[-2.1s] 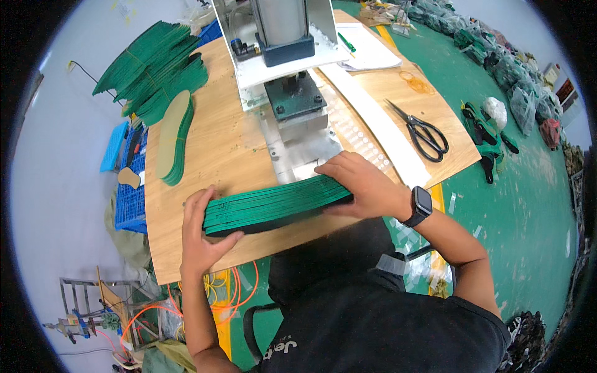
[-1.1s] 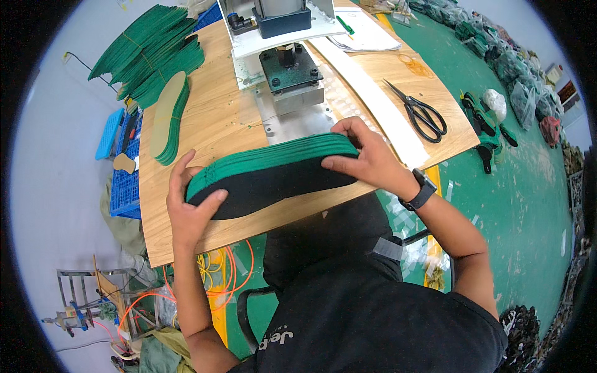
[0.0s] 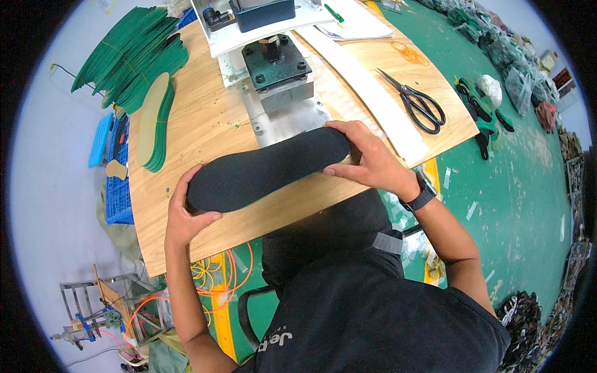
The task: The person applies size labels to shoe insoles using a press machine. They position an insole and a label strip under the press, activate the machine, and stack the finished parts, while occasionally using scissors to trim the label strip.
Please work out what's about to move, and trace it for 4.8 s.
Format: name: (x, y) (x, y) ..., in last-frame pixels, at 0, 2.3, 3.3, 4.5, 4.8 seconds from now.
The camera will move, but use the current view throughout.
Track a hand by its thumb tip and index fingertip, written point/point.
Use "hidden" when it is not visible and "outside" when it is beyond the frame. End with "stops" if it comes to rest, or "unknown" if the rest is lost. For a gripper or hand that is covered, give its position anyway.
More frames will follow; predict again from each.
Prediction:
stack of black and green insoles: (269, 170) (248, 143) stops
left hand: (224, 218)/(199, 166) outside outside unknown
right hand: (331, 171)/(330, 124) (541, 103)/(541, 74) (463, 97)/(460, 77) (349, 125)/(350, 121) (356, 123)/(354, 120)

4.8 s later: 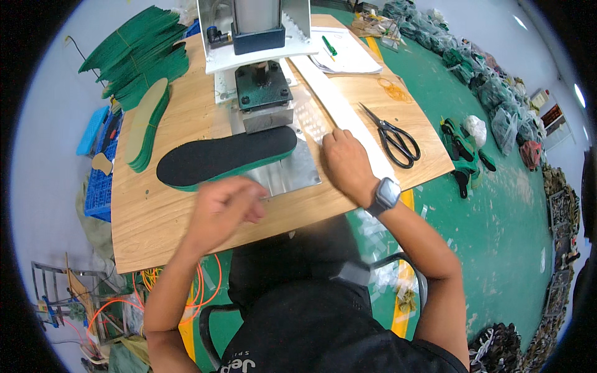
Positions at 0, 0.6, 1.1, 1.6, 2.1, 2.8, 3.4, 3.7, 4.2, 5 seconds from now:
translucent size label strip: (313, 126) (271, 244) (279, 224) (280, 218) (288, 228) (280, 239) (300, 242) (278, 222) (277, 191) (286, 188)
black scissors: (392, 136) (386, 129) (413, 168) (351, 236) (340, 240) (404, 188) (386, 118) stops
left hand: (249, 187)/(258, 195) (292, 200)/(296, 200) (280, 198)/(285, 195) (278, 202)/(266, 166) (290, 213)/(278, 171) (282, 226)/(277, 184) (295, 225)/(288, 193) (259, 194)/(243, 161) (245, 170)/(234, 130) (245, 171)/(235, 133)
right hand: (331, 153)/(330, 151) (387, 147)/(393, 140) (397, 195)/(399, 175) (348, 264)/(350, 242) (337, 266)/(342, 248) (394, 205)/(409, 199) (368, 150)/(375, 137) (282, 218)/(284, 218) (283, 161)/(281, 180) (284, 152)/(282, 169)

